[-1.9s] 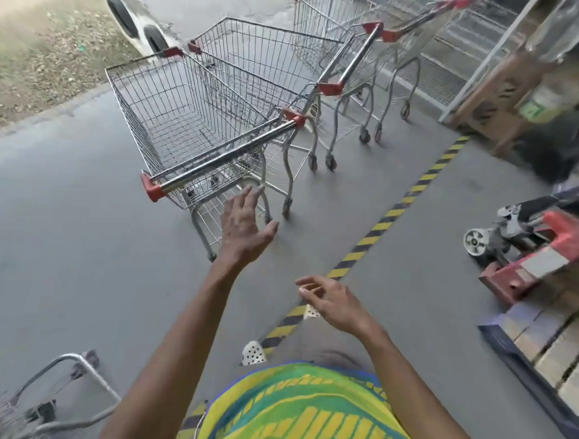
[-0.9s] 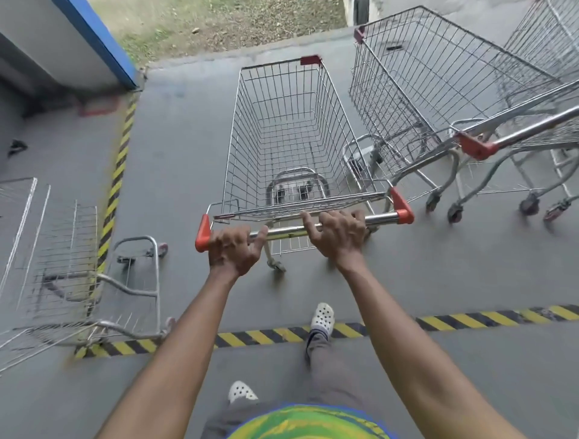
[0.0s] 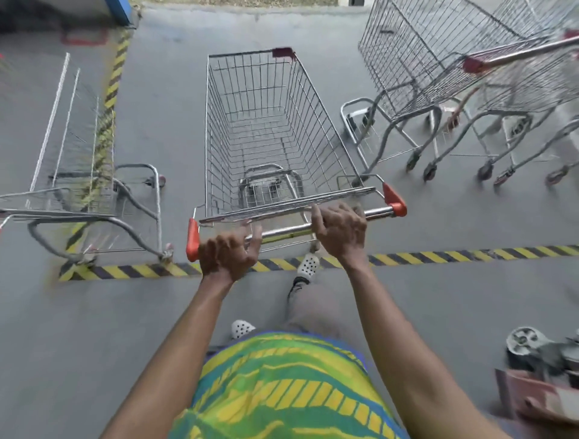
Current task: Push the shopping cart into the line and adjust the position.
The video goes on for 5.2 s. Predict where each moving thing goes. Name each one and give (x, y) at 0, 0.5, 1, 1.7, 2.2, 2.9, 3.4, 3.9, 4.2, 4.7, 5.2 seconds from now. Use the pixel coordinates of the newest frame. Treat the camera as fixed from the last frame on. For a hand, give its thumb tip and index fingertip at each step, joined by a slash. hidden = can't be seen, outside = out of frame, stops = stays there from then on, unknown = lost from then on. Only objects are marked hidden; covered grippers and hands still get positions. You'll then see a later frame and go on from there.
wire shopping cart with red corners: (267, 158) (232, 170) (207, 122) outside outside (166, 11) (124, 83) (113, 120) (91, 148) (60, 170) (46, 180)
left hand: (259, 230)/(244, 244) (206, 261)/(186, 281) (195, 196)/(178, 217) (179, 38)/(172, 59) (179, 9)/(171, 30) (159, 78)/(158, 95) (117, 150)/(124, 156) (96, 192)/(100, 195) (83, 207)/(93, 202) (75, 225)/(81, 222) (67, 233)/(74, 229)
right hand: (318, 206)/(323, 222) (307, 240)/(315, 258) (292, 181)/(295, 199) (254, 42)/(258, 63) (245, 10)/(251, 32) (235, 74)/(243, 98) (187, 149)/(215, 153) (169, 191)/(199, 187) (164, 207)/(195, 202) (148, 227)/(186, 221) (151, 232)/(183, 228)

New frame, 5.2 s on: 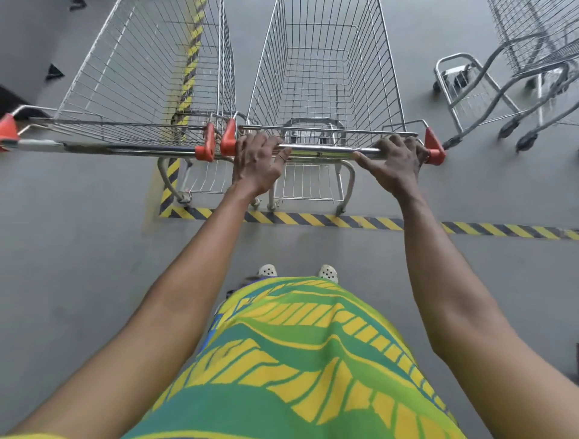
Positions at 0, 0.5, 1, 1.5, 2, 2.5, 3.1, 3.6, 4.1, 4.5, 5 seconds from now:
wire shopping cart with red corners: (318, 86) (319, 83) (323, 69) (327, 36) outside outside outside (334, 31) (325, 55) (318, 62) (311, 71)
left hand: (286, 148)/(278, 148) (281, 154)/(276, 144) (288, 144)/(276, 134) (302, 104)/(276, 85) (332, 43)/(305, 29) (324, 2)/(311, 0) (319, 61)/(310, 50) (297, 113)/(287, 91) (275, 140)/(277, 120) (267, 151)/(271, 130) (261, 159)/(265, 138)
right hand: (356, 155)/(373, 156) (354, 153)/(372, 156) (355, 142)/(372, 144) (356, 108)/(373, 115) (380, 45)/(393, 55) outside/(389, 8) (385, 44)/(397, 59) (365, 99)/(379, 106) (360, 127)/(378, 133) (354, 137)/(372, 142) (350, 145)/(369, 150)

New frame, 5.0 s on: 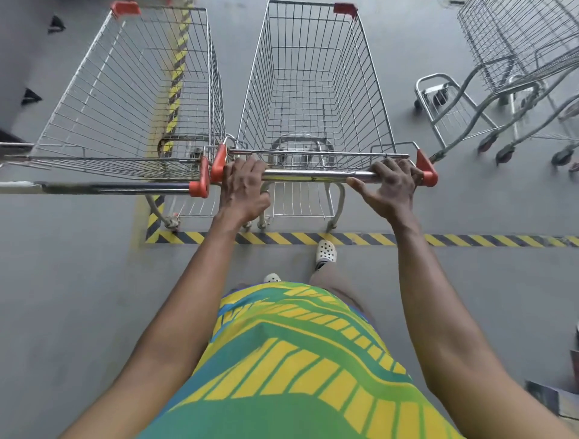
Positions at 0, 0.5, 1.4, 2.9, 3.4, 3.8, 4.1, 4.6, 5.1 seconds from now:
wire shopping cart with red corners: (308, 104) (301, 116) (301, 114) (305, 113) (304, 109) (306, 109) (309, 104) (310, 101) (308, 99)
left hand: (259, 193)/(262, 170) (252, 200)/(256, 182) (252, 206)/(257, 188) (187, 197)/(201, 171) (238, 205)/(246, 199) (255, 172)/(254, 177) (267, 167)/(261, 185) (269, 160)/(262, 182) (268, 159)/(262, 181)
right hand: (351, 177)/(369, 180) (348, 183)/(368, 185) (351, 187)/(370, 191) (350, 188)/(367, 192) (349, 190)/(368, 192) (350, 191)/(369, 192) (352, 184)/(370, 187) (354, 176)/(372, 182) (355, 175)/(373, 180)

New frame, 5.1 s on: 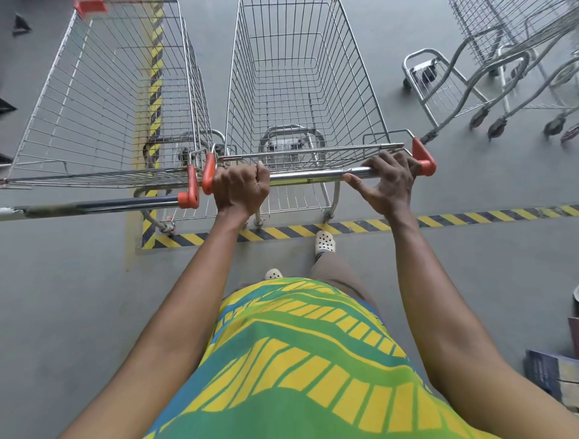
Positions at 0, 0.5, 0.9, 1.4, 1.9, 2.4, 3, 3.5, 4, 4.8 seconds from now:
wire shopping cart with worn handle: (134, 109) (134, 109) (134, 109) (134, 109) (134, 109) (134, 109) (121, 110) (116, 94) (113, 86) (106, 88)
left hand: (257, 163)/(253, 187) (257, 161)/(252, 184) (257, 159)/(249, 183) (254, 155)/(245, 180) (255, 152)/(247, 177) (199, 151)/(201, 152) (70, 185)/(72, 207) (74, 166)/(78, 182) (79, 158)/(83, 173) (79, 161)/(83, 177)
right hand: (348, 173)/(367, 175) (347, 169)/(366, 173) (346, 168)/(366, 171) (343, 166)/(362, 169) (342, 162)/(361, 165) (260, 173)/(275, 151) (119, 220)/(119, 197) (119, 183)/(135, 177) (127, 176)/(140, 169) (128, 179)/(142, 172)

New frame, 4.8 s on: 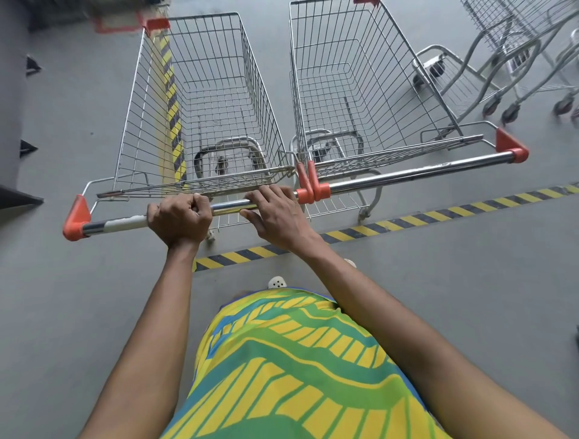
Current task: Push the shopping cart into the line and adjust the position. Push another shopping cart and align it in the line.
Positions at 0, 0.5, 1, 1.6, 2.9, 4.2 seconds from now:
wire shopping cart with red corners: (505, 32) (505, 32) (505, 32) (505, 32) (505, 32) outside
left hand: (195, 196)/(195, 212) (194, 195)/(195, 211) (255, 178)/(256, 172) (320, 206)/(314, 173) outside outside
right hand: (245, 209)/(252, 200) (243, 211)/(252, 199) (279, 226)/(272, 199) (373, 226)/(380, 210) outside outside

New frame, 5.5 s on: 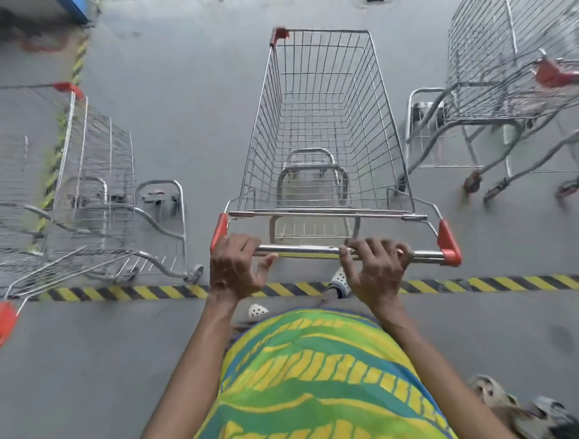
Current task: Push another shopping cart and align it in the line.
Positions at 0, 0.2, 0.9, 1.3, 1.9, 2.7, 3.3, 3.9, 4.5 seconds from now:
wire shopping cart with red corners: (321, 145) (305, 160) (281, 146) (254, 72) (232, 14) (212, 60) (209, 135) (199, 176) (195, 186)
left hand: (271, 248)/(255, 247) (245, 280)/(231, 277) (210, 248)/(201, 245) (189, 123)/(181, 123) (172, 16)/(167, 26) (149, 103)/(143, 110) (113, 237)/(117, 228) (81, 320)/(83, 297) (69, 339)/(74, 320)
right hand: (348, 243)/(355, 249) (327, 272)/(335, 281) (305, 235)/(307, 249) (265, 106)/(273, 120) outside/(247, 13) (216, 78)/(226, 96) (189, 216)/(206, 230) (169, 298)/(186, 306) (150, 324)/(176, 326)

